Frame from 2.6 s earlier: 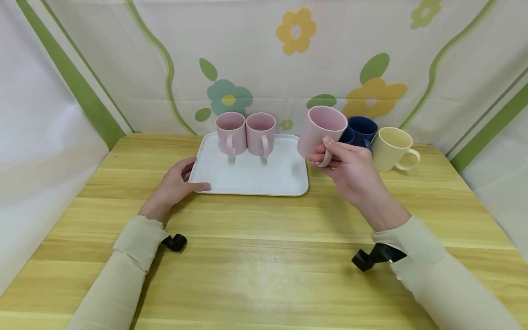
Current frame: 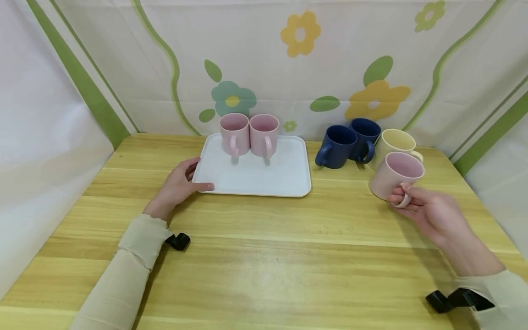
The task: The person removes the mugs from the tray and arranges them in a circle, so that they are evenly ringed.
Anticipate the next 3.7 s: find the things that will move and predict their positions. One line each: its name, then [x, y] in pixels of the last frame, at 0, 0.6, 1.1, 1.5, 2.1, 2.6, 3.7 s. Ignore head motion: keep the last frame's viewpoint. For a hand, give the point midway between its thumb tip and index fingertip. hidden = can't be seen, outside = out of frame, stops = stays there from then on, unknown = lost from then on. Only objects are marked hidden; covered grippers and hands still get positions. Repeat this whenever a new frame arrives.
pink mug: [397, 178] [393, 175] [386, 176] stops

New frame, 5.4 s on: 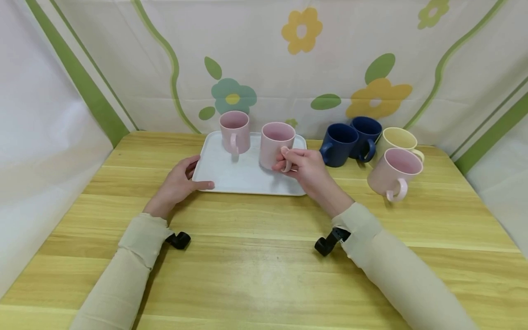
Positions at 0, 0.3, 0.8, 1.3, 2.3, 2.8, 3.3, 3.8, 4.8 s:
pink mug: hidden [286, 148] [308, 159] [334, 176] [352, 174] [348, 169] [346, 167] stops

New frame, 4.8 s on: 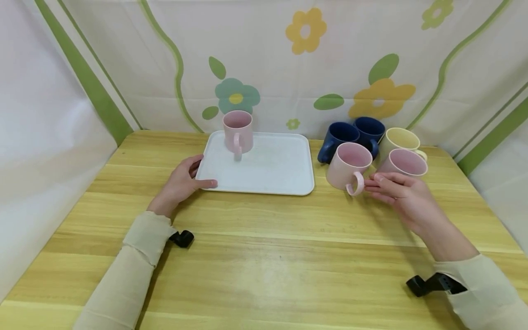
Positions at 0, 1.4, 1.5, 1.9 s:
right hand: [375, 179] [294, 152] [286, 150] [263, 147]

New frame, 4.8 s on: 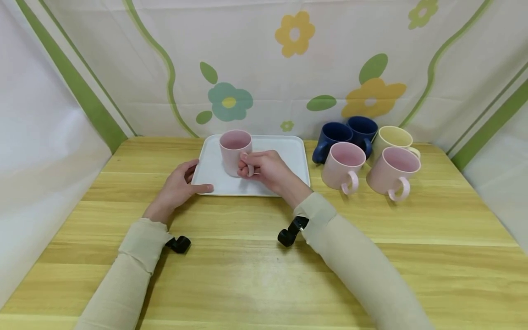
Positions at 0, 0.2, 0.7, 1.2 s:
pink mug: hidden [240, 152] [256, 152] [284, 156]

